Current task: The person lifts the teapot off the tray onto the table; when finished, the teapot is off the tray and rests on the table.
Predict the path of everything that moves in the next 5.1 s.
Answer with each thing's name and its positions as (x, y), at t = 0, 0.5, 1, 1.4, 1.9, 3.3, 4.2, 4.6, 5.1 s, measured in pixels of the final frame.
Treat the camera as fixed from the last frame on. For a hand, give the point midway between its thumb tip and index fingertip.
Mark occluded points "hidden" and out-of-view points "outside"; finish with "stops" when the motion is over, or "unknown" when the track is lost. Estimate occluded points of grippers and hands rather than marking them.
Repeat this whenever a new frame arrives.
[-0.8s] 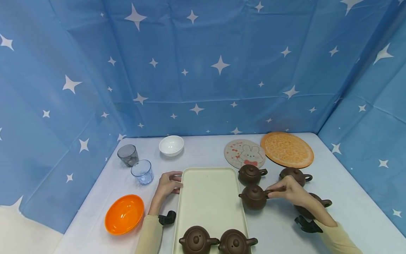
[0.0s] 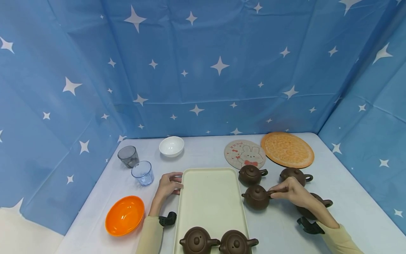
right hand: (272, 195) (273, 196) (272, 196) (273, 196) (272, 187) (255, 233) (251, 243) stops

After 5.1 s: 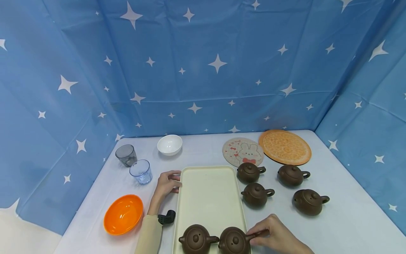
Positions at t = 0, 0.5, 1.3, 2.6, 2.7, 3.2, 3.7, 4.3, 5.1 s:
brown clay teapot: (233, 241) (235, 240) (249, 230) (300, 229) (303, 229) (320, 233) (322, 234) stops
right hand: (251, 242) (252, 239) (267, 225) (320, 223) (324, 224) (339, 227) (341, 230) stops

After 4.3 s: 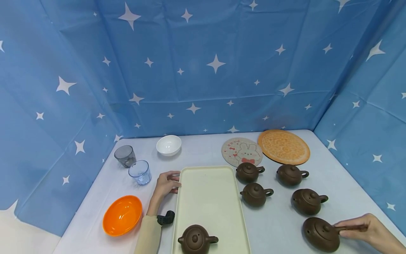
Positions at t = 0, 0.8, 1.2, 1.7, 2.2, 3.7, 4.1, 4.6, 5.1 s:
right hand: (340, 230) (340, 230) (329, 216) (292, 209) (253, 216) (211, 242) (211, 241) stops

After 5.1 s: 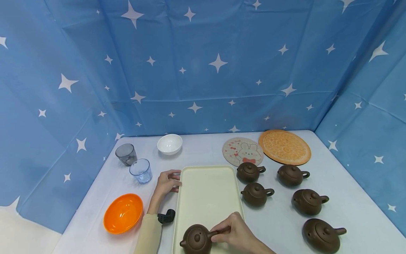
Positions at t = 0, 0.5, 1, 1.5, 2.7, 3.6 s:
brown clay teapot: (197, 240) (207, 232) (226, 227) (249, 224) (265, 229) (263, 230)
right hand: (212, 237) (224, 228) (243, 224) (268, 221) (283, 226) (280, 229)

